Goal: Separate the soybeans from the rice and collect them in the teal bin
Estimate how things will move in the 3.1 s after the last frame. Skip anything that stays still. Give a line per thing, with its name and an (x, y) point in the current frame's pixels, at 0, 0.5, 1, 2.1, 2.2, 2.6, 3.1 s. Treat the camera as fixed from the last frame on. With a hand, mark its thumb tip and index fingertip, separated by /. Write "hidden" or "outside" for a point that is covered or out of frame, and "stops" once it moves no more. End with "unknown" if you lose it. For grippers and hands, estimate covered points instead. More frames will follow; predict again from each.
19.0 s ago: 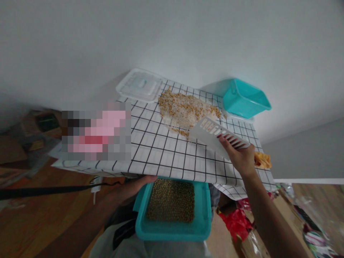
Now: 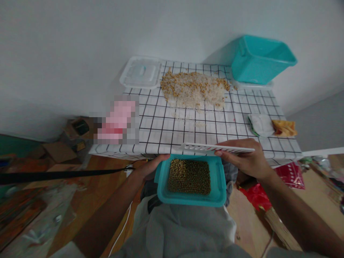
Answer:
white slotted plastic scraper: (215, 149) (216, 124) (204, 136) (213, 97) (208, 100) (210, 97) (204, 97)
right hand: (218, 156)/(214, 150) (220, 127)/(217, 125) (212, 139)/(207, 137) (215, 102)/(213, 100) (212, 104)/(209, 101) (212, 101)/(209, 99) (207, 100)/(205, 99)

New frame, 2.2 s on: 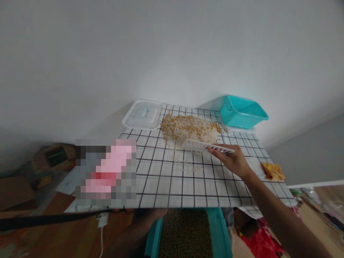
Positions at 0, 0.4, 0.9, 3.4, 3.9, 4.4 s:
white slotted plastic scraper: (207, 148) (209, 145) (204, 144) (153, 202) (163, 207) (207, 172)
teal bin containing soybeans: (188, 237) (188, 238) (187, 239) hidden hidden (158, 248)
right hand: (212, 152)/(208, 148) (211, 150)/(208, 147) (207, 148)/(204, 145) (169, 213)/(154, 203) (176, 218)/(160, 212) (212, 181)/(208, 175)

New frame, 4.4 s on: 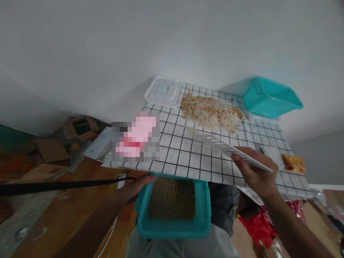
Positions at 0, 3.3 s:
white slotted plastic scraper: (230, 150) (187, 135)
left hand: (160, 176)/(165, 180) (152, 179)/(155, 178)
right hand: (234, 158)/(231, 152) (193, 154)/(188, 132)

